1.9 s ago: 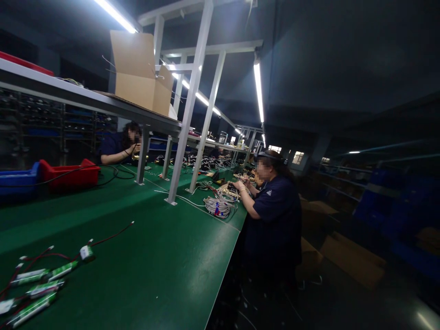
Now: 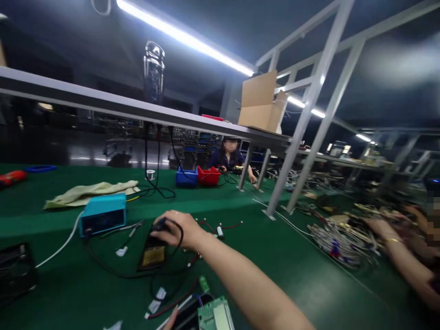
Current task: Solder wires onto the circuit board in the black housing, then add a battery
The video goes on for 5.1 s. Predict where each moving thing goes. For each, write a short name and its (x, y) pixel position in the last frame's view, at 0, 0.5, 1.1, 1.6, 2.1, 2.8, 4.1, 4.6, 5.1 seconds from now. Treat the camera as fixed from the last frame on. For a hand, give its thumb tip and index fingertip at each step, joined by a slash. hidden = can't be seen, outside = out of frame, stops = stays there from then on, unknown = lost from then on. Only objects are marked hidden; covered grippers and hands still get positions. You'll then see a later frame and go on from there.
blue soldering iron: (161, 225) (276, 243) outside outside outside outside outside outside outside
right hand: (155, 235)/(159, 224) (265, 227)/(272, 232) outside outside outside outside outside outside outside

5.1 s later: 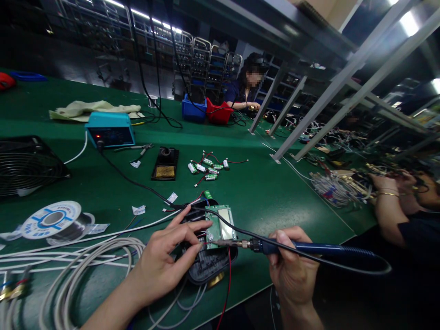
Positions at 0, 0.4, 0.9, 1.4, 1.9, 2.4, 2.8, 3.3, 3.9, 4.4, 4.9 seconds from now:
blue soldering iron: (285, 248) (292, 237) (288, 201) (263, 191) (251, 196) (256, 198) (255, 196) (254, 197) (278, 203) (293, 236) (287, 238)
left hand: (198, 240)/(198, 249) (197, 240)/(197, 250) (196, 241)/(196, 250) (196, 242)/(197, 251) (196, 242)/(198, 250) (192, 237)/(193, 226) (192, 241)/(197, 247) (201, 255)/(209, 265) (201, 245)/(202, 252) stops
right hand: (279, 229)/(276, 245) (291, 219)/(291, 235) (301, 192)/(287, 192) (268, 186)/(262, 175) (251, 192)/(244, 181) (256, 192)/(249, 184) (256, 193)/(249, 184) (255, 193)/(246, 182) (289, 197)/(266, 187) (306, 223)/(280, 226) (297, 226)/(273, 229)

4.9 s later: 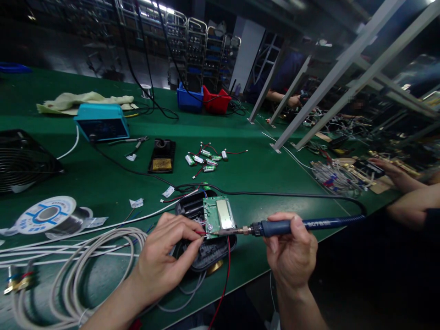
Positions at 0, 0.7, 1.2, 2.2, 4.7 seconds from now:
blue soldering iron: (285, 226) (281, 226) (282, 214) (250, 200) (242, 197)
coiled grey cable with brass probes: (96, 270) (96, 270) (96, 270) (96, 270) (112, 261)
left hand: (197, 235)/(198, 242) (197, 235)/(198, 243) (197, 235)/(198, 242) (170, 234)/(175, 229) (175, 260)/(181, 240)
right hand: (296, 214)/(271, 218) (291, 215)/(268, 218) (298, 205)/(273, 203) (254, 199)/(245, 189) (223, 205)/(231, 187)

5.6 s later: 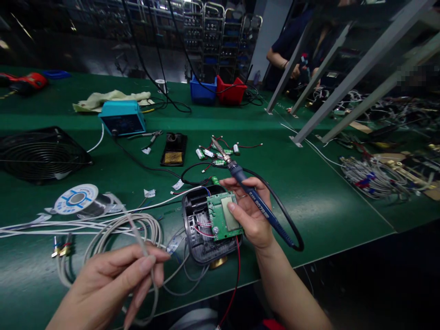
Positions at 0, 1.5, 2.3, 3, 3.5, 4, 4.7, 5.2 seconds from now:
blue soldering iron: (252, 193) (247, 194) (246, 193) (268, 205) (233, 201) (243, 230) (300, 211) (304, 229)
black plastic housing: (208, 229) (207, 228) (204, 231) (204, 242) (209, 242) (215, 242) stops
right hand: (229, 205)/(243, 185) (227, 201)/(237, 183) (227, 200)/(237, 183) (269, 202)/(266, 193) (240, 233)/(237, 204) (211, 247)/(221, 241) (315, 205)/(288, 199) (322, 217)/(290, 219)

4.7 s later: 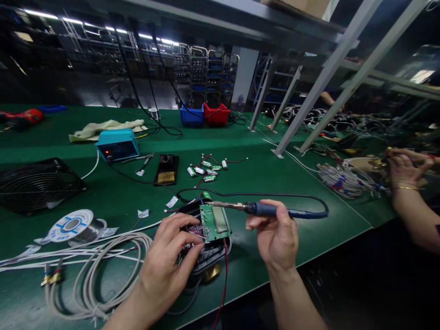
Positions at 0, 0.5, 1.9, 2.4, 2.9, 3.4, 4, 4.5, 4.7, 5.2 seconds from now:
blue soldering iron: (272, 211) (278, 227) (274, 230) (269, 212) (206, 236) (219, 228) (272, 208) (281, 220) (279, 222) (277, 224)
left hand: (195, 238)/(198, 242) (196, 242)/(199, 246) (197, 244)/(201, 247) (197, 244)/(201, 247) (194, 246)/(204, 239) (195, 243)/(197, 247) (202, 246)/(207, 251) (201, 245)/(204, 250) stops
right hand: (281, 204)/(262, 202) (288, 214)/(268, 220) (283, 216)/(264, 224) (278, 209)/(266, 202) (182, 262)/(181, 245) (200, 244)/(200, 243) (277, 205)/(264, 198) (296, 207)/(274, 215) (291, 208)/(272, 217) (286, 209)/(269, 219)

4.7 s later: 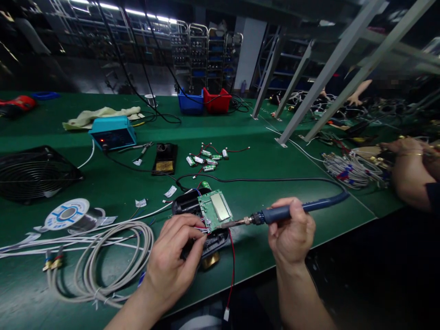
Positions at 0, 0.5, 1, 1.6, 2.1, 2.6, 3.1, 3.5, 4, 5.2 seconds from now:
left hand: (200, 234)/(202, 240) (201, 234)/(203, 238) (201, 233)/(203, 239) (200, 234)/(202, 238) (200, 234)/(202, 238) (195, 229)/(202, 232) (198, 239)/(208, 232) stops
right hand: (295, 198)/(274, 207) (290, 199)/(270, 209) (287, 199)/(268, 210) (296, 196)/(275, 205) (291, 192)/(270, 201) (295, 193)/(275, 203) (297, 193)/(277, 202) (293, 194)/(275, 204) (287, 194)/(268, 204) (283, 194)/(267, 204)

